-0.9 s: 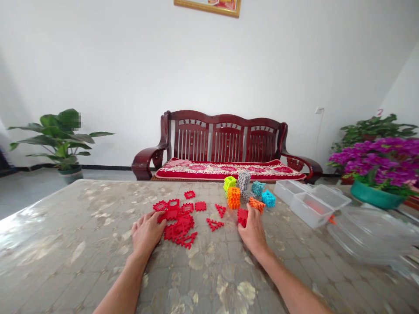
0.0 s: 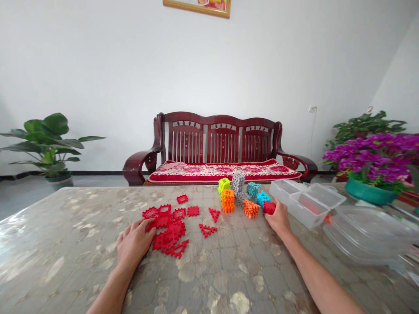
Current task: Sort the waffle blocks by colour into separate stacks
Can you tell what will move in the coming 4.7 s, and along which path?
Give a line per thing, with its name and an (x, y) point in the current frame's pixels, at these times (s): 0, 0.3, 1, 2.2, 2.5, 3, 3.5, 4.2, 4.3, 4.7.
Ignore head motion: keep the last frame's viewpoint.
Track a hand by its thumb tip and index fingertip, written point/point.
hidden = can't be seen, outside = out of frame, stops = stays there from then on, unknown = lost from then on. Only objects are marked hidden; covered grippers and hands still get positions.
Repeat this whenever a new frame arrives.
solid red square waffle block: (193, 211) (193, 211) (193, 211) (226, 220) (228, 224) stops
hollow red square waffle block: (182, 199) (182, 199) (182, 199) (182, 199) (182, 199) (179, 201) (195, 206) (196, 214) stops
left hand: (152, 226)/(153, 221) (153, 226)/(153, 221) (156, 228)/(157, 220) (154, 227)/(157, 219) (155, 229)/(159, 221) (156, 221)/(147, 212) (175, 213)/(175, 207) (167, 227)/(168, 219) (166, 226)/(168, 219) (164, 222)/(168, 217)
right hand: (268, 212)/(273, 198) (267, 215)/(276, 200) (200, 219)/(197, 206) (229, 224)/(224, 214) (230, 227)/(221, 225) (178, 208)/(179, 198) (194, 213)/(192, 212) (203, 214)/(196, 217) (204, 215)/(197, 219) (199, 218)/(200, 218)

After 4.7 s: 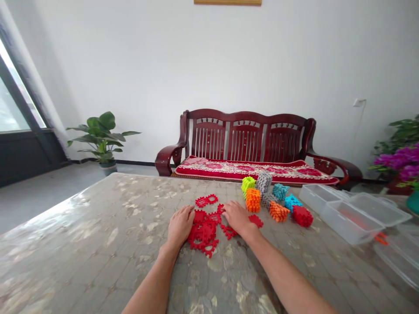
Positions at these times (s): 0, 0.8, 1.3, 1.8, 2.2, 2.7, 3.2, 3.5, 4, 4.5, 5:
hollow red square waffle block: (221, 209) (254, 218) (255, 221) (256, 219) (254, 219) (256, 218) (255, 222) stops
right hand: (224, 213)/(224, 213) (262, 212)/(257, 216) (256, 230)/(254, 215) (256, 220)/(259, 213) (257, 224)/(255, 215) (256, 224)/(255, 212) (258, 229)/(252, 211) (255, 227)/(250, 213) (245, 229)/(240, 224) (236, 224)/(228, 220) (209, 203)/(208, 195)

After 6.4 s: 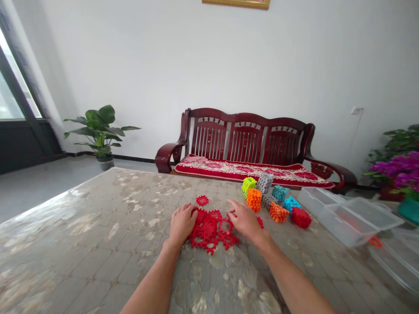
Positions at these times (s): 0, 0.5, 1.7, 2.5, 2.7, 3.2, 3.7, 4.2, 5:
hollow red square waffle block: (227, 227) (227, 232) (258, 217) (258, 219) stops
hollow red square waffle block: (202, 201) (202, 201) (202, 201) (202, 201) (202, 201) (203, 201) (215, 199) (230, 212) (268, 217)
right hand: (233, 214)/(228, 201) (233, 230)/(226, 217) (262, 219)/(257, 201) (258, 228)/(252, 209) (256, 224)/(251, 207) (208, 205)/(201, 196) (217, 196)/(213, 196) (231, 220)/(225, 203) (269, 224)/(263, 207)

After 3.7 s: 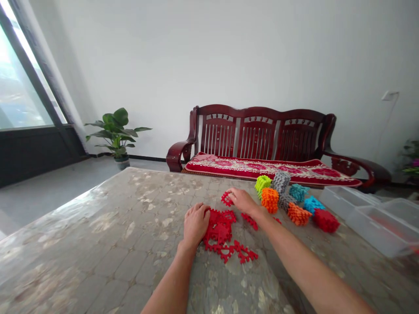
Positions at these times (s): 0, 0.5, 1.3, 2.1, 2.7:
hollow red square waffle block: (228, 199) (243, 212) (286, 218) (290, 230) (273, 219)
right hand: (230, 195)/(225, 195) (246, 221)/(238, 203) (287, 227)/(280, 207) (297, 238)/(284, 220) (279, 227)/(271, 205)

